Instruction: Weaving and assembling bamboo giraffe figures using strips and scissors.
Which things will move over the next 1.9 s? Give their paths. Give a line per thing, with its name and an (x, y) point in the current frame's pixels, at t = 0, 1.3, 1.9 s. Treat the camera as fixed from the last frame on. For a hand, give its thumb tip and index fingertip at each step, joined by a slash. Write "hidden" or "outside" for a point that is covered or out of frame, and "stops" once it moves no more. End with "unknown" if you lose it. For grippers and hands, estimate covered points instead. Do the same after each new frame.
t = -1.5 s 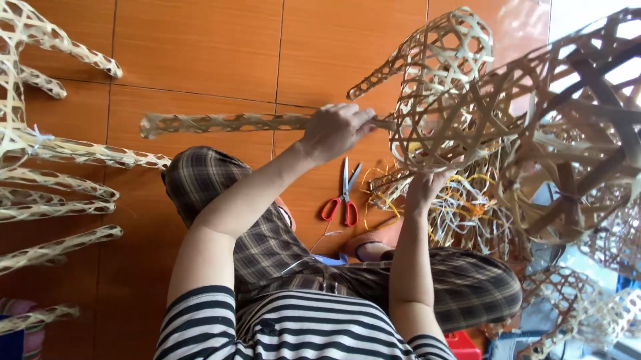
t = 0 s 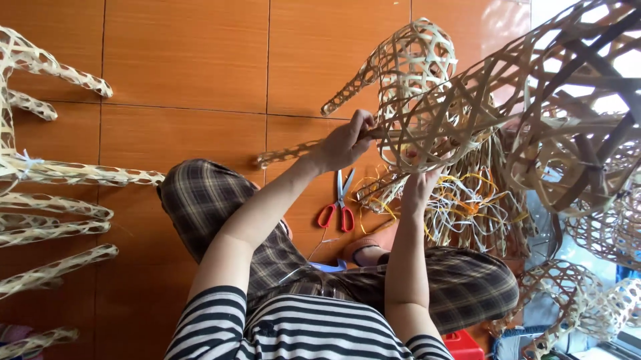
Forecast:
large woven bamboo giraffe body: (521, 100) (492, 100) (520, 111)
narrow woven bamboo tube: (319, 147) (296, 127) (322, 137)
left hand: (371, 140)/(370, 127) (381, 132)/(370, 121) (384, 130)/(381, 133)
right hand: (422, 153)/(439, 143) (427, 151)/(443, 142) (429, 152)/(452, 138)

